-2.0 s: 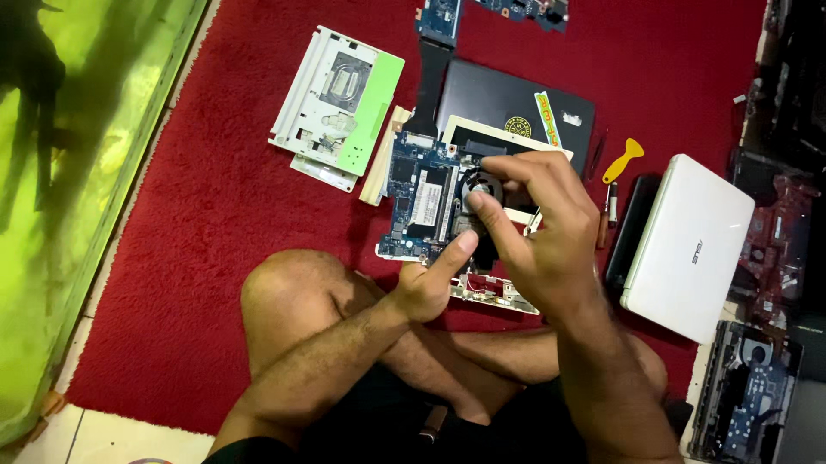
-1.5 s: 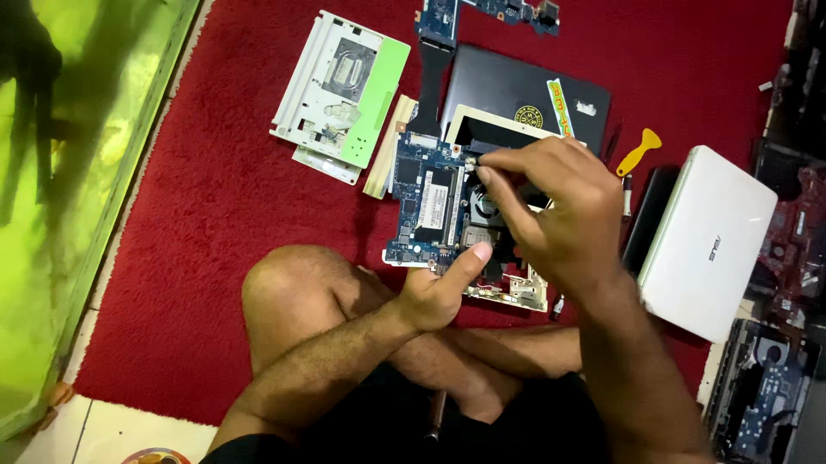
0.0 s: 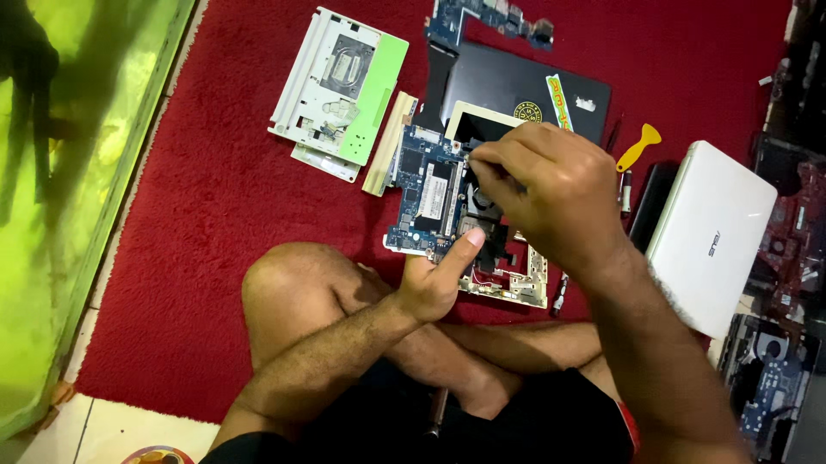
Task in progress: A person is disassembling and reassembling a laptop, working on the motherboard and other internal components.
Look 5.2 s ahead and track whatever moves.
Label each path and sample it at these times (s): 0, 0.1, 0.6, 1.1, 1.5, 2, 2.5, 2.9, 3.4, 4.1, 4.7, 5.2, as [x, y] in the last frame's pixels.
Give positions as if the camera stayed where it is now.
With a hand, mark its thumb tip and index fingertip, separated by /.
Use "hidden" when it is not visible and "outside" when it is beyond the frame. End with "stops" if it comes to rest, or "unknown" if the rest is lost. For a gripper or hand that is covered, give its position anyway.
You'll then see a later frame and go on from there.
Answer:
blue laptop motherboard with cooling fan: [443, 200] [442, 199] [438, 183] [445, 186] [452, 175] [455, 165] [462, 162] [468, 167] [462, 164] [401, 112] [364, 88] [315, 75]
black and grey screwdriver: [563, 286] [563, 286] hidden hidden hidden hidden hidden hidden hidden [562, 269] [579, 225] [379, 152]
left hand: [478, 233]/[466, 184] [476, 234]/[470, 192] [442, 215]/[451, 239] [443, 213]/[481, 215] [440, 203]/[452, 175] [465, 204]/[453, 170] [464, 196]/[453, 170] [470, 200]/[464, 173] [470, 201]/[453, 169] [410, 139]/[386, 116] [373, 111]/[327, 78] [318, 100]/[274, 66]
right hand: [475, 153]/[480, 157] [478, 153]/[483, 157] [454, 269]/[479, 173] [471, 232]/[495, 176] [475, 207]/[503, 173] [474, 200]/[505, 176] [488, 202]/[508, 179] [485, 218]/[494, 180] [497, 224]/[511, 177] [558, 275]/[575, 257] [562, 222]/[572, 213] [358, 160]/[367, 150]

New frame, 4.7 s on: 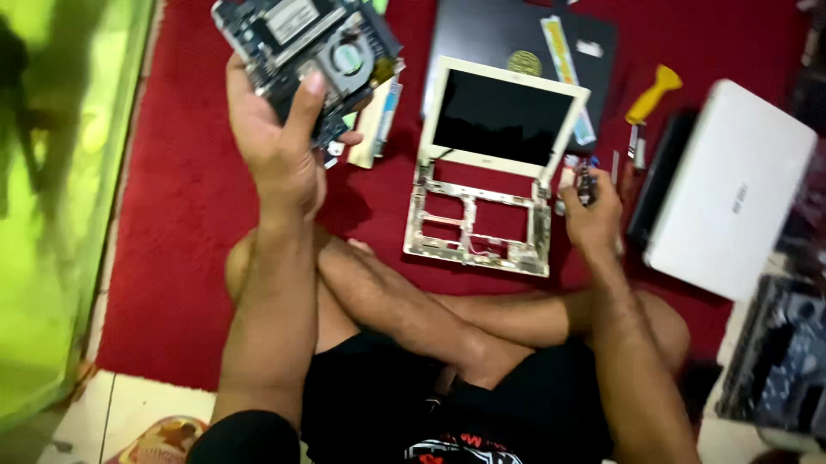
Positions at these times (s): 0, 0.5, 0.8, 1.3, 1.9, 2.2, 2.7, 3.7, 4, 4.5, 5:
blue laptop motherboard with cooling fan: [310, 49] [258, 39] [254, 34] [280, 43] [397, 106] [403, 114] [415, 117] [436, 128] [431, 124] [424, 122] [421, 123]
black and grey screwdriver: [586, 187] [363, 121] [365, 127] [461, 136] [435, 163] [514, 158] [508, 160] [539, 141] [536, 134] [538, 145] [533, 148]
left hand: [317, 75]/[270, 42] [262, 67]/[214, 33] [242, 60]/[180, 23] [278, 69]/[290, 56] [396, 129]/[406, 131] [408, 147]/[423, 139] [426, 166]/[429, 154] [447, 181]/[448, 164] [444, 176]/[443, 162] [443, 179]/[439, 167] [441, 179]/[437, 169]
right hand: [566, 185]/[577, 174] [341, 131]/[350, 119] [363, 128]/[375, 141] [433, 110]/[443, 106] [410, 160]/[394, 125] [518, 166]/[497, 109] [523, 156]/[516, 166] [528, 157]/[578, 95] [535, 141]/[589, 89] [538, 154]/[592, 106] [532, 162]/[585, 114]

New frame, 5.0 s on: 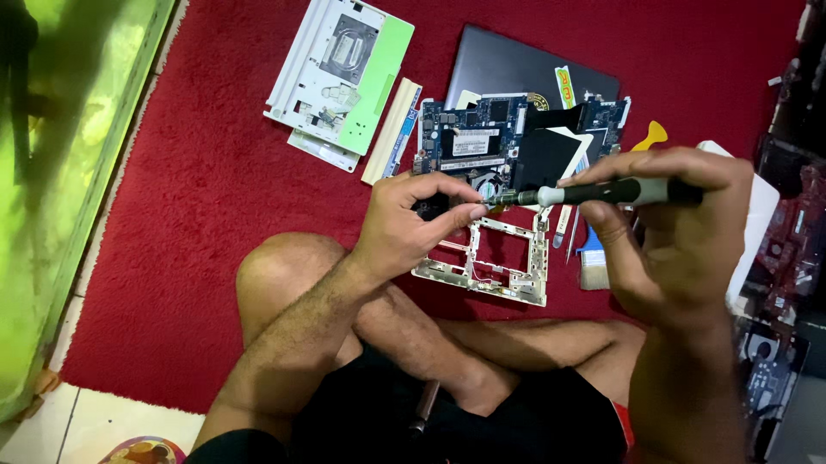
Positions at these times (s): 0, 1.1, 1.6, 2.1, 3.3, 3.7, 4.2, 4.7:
blue laptop motherboard with cooling fan: [470, 156] [476, 174] [481, 183] [478, 179] [478, 183] [474, 183] [472, 172] [241, 64]
black and grey screwdriver: [591, 193] [533, 181] [508, 190] [489, 185] [482, 193] [492, 195] [475, 183] [423, 132]
left hand: [484, 210]/[480, 200] [469, 195]/[435, 106] [472, 209]/[449, 117] [464, 204]/[454, 118] [474, 210]/[458, 123] [472, 216]/[458, 122] [467, 198]/[446, 117] [246, 86]/[202, 51]
right hand: [586, 205]/[648, 170] [523, 194]/[573, 154] [508, 189]/[506, 171] [507, 187]/[500, 182] [481, 193]/[483, 172] [494, 197]/[469, 165] [507, 161]/[484, 167] [413, 132]/[416, 125]

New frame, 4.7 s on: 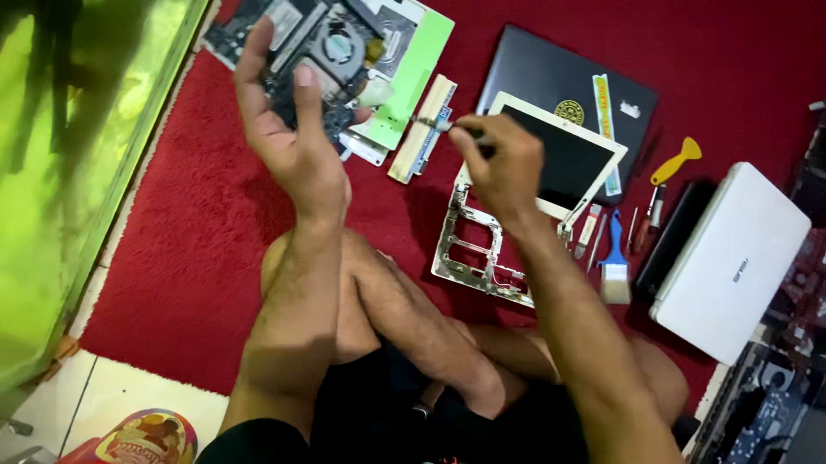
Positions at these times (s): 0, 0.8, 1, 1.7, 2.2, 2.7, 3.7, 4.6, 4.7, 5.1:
blue laptop motherboard with cooling fan: [299, 49] [341, 49] [405, 66] [469, 114] [481, 127] [491, 139] [495, 148] [489, 150] [487, 147] [476, 139]
black and grey screwdriver: [462, 130] [471, 148] [556, 185] [562, 198] [578, 200] [584, 218] [551, 212] [533, 205] [524, 205] [516, 196]
left hand: [302, 71]/[262, 33] [353, 77]/[362, 63] [420, 113]/[430, 109] [477, 157]/[479, 145] [484, 174]/[489, 165] [478, 165]/[470, 91] [485, 173]/[484, 101] [479, 171]/[482, 107] [476, 167]/[480, 105] [465, 161]/[462, 98]
right hand: [452, 130]/[456, 123] [485, 151]/[485, 144] [588, 185]/[578, 185] [593, 197]/[589, 193] [590, 212]/[613, 199] [606, 216]/[623, 216] [569, 218]/[556, 218] [539, 216]/[526, 166] [519, 195]/[532, 187] [511, 186]/[519, 179]

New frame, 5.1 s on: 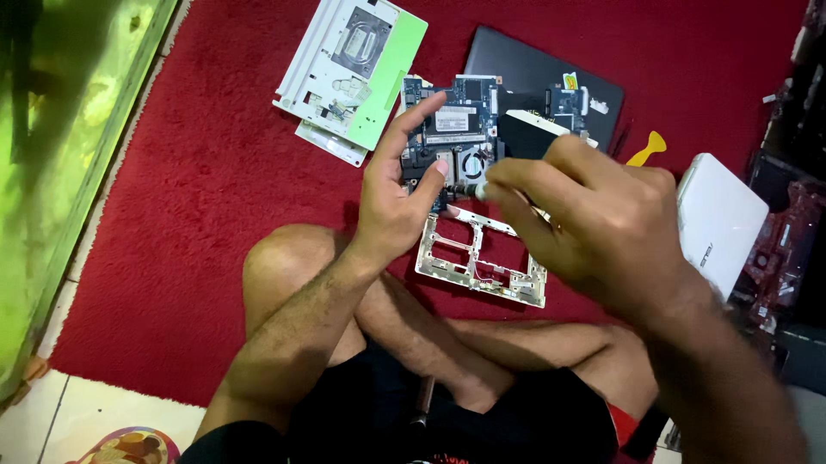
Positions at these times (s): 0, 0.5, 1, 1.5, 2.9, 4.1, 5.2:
blue laptop motherboard with cooling fan: [453, 138] [437, 129] [321, 58] [293, 50] [458, 126] [474, 150] [480, 157]
black and grey screwdriver: [493, 192] [483, 184] [478, 131] [408, 144] [549, 210] [578, 201] [543, 189]
left hand: [443, 160]/[438, 98] [427, 151]/[419, 92] [327, 84]/[308, 44] [307, 78]/[289, 48] [464, 165]/[465, 156] [464, 172]/[448, 99] [470, 178]/[460, 112]
right hand: [488, 182]/[496, 175] [467, 183]/[475, 153] [493, 130]/[502, 126] [397, 144]/[401, 135] [571, 219]/[577, 210] [583, 210]/[613, 208] [547, 195]/[564, 192]

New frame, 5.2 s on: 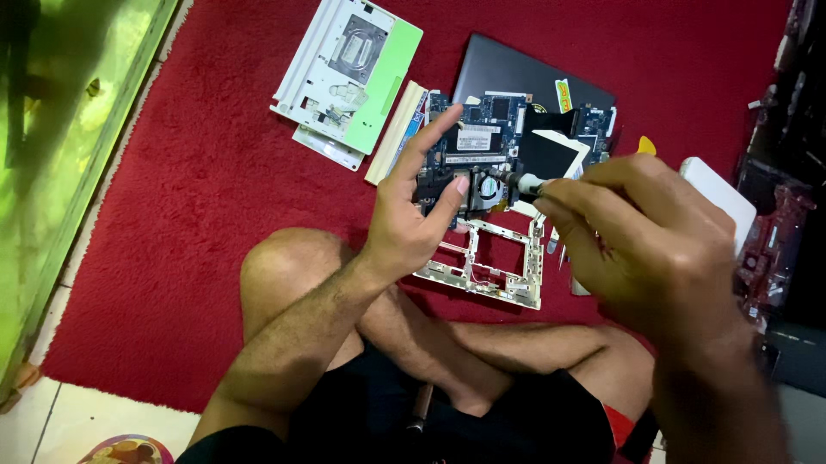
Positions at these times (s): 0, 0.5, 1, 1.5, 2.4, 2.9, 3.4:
blue laptop motherboard with cooling fan: [474, 157] [474, 161] [474, 161] [471, 156] [474, 165] [447, 125] [461, 148]
black and grey screwdriver: [536, 187] [529, 186] [546, 184] [532, 182] [538, 183] [682, 226] [559, 270]
left hand: [464, 178]/[454, 113] [466, 181]/[463, 123] [466, 184]/[460, 126] [460, 176]/[421, 97] [465, 182]/[425, 102] [427, 157]/[408, 92] [433, 150]/[446, 109]
right hand: [540, 193]/[556, 189] [522, 175]/[526, 156] [542, 190]/[537, 130] [526, 175]/[538, 169] [534, 176]/[546, 180] [665, 254]/[668, 218] [558, 280]/[567, 262]

